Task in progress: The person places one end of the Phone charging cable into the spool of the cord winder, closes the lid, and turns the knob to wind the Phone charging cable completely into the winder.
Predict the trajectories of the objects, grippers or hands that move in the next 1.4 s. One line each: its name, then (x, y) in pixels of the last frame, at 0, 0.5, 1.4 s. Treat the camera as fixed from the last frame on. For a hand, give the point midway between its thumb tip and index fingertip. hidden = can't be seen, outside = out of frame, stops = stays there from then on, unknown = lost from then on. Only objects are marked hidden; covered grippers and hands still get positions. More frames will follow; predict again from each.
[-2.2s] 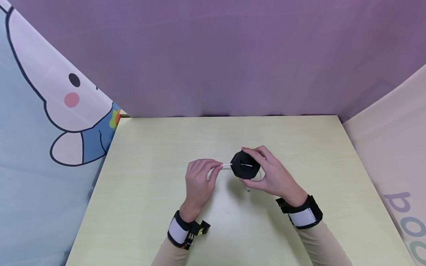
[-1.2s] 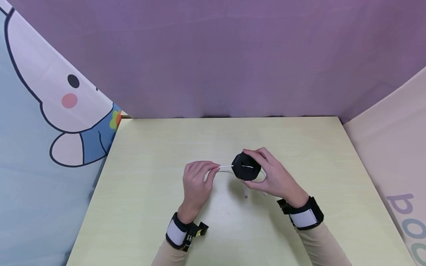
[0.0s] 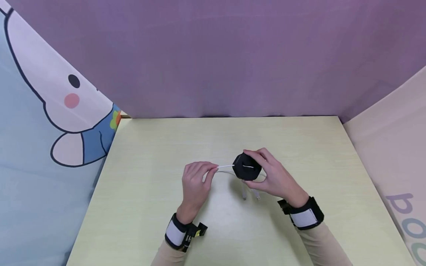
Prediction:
left hand: (216, 168) (218, 169) (228, 171)

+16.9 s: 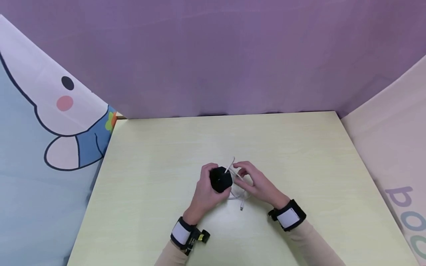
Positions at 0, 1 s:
white phone charging cable: (236, 180) (234, 168)

